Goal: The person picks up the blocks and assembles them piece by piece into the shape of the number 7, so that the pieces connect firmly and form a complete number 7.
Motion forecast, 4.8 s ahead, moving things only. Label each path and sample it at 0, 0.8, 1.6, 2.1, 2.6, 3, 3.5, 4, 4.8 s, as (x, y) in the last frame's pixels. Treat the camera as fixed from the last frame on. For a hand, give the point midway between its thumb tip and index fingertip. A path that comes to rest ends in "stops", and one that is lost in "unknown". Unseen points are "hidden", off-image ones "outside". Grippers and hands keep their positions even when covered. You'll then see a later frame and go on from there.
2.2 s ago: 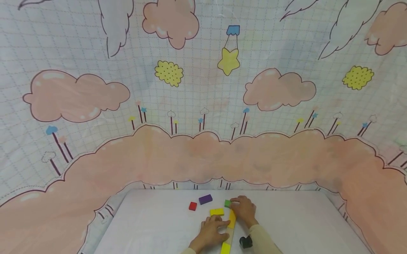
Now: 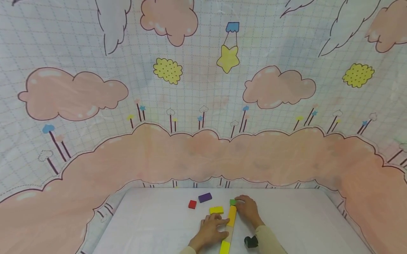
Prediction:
left hand: (225, 227) (226, 226) (225, 226) (225, 227) (226, 226) (226, 226) (225, 226) (218, 216) (206, 211)

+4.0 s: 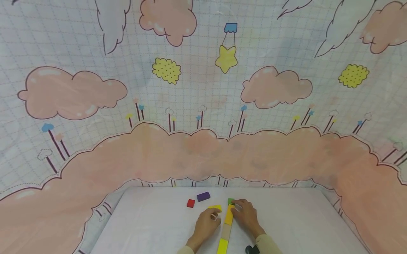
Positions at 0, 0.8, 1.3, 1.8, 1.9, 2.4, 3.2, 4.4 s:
yellow rectangular block: (215, 207) (215, 207) (215, 207) (215, 208) (215, 208) (215, 205) (216, 203) (221, 202)
left hand: (217, 215) (204, 209) (205, 210) (205, 209) (205, 209) (205, 206) (207, 204) (211, 201)

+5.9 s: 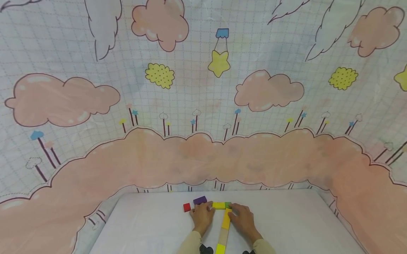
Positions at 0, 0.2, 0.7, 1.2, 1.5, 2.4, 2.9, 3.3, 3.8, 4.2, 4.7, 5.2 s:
left hand: (210, 205) (209, 205) (209, 206) (209, 205) (209, 207) (209, 209) (205, 207) (200, 204) (191, 197) (187, 194) (190, 197) (192, 201)

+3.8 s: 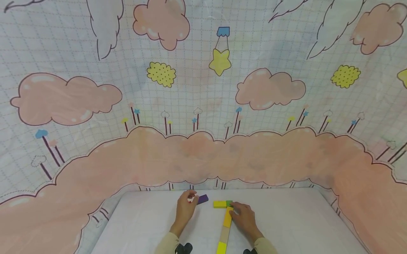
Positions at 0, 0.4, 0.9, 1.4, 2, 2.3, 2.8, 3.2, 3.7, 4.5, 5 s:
left hand: (193, 195) (189, 192) (191, 195) (194, 199) (193, 200) (193, 201) (193, 204) (195, 204) (197, 204) stops

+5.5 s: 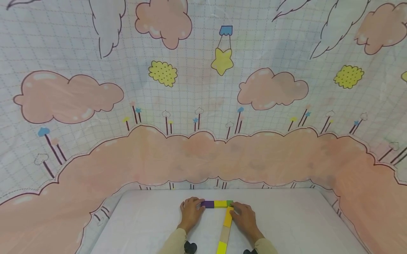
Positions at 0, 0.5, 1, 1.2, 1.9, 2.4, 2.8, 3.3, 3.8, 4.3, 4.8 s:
left hand: (200, 204) (200, 203) (200, 203) (200, 203) (200, 202) (197, 200) (190, 200) (187, 203) (184, 204) (186, 204) (189, 203)

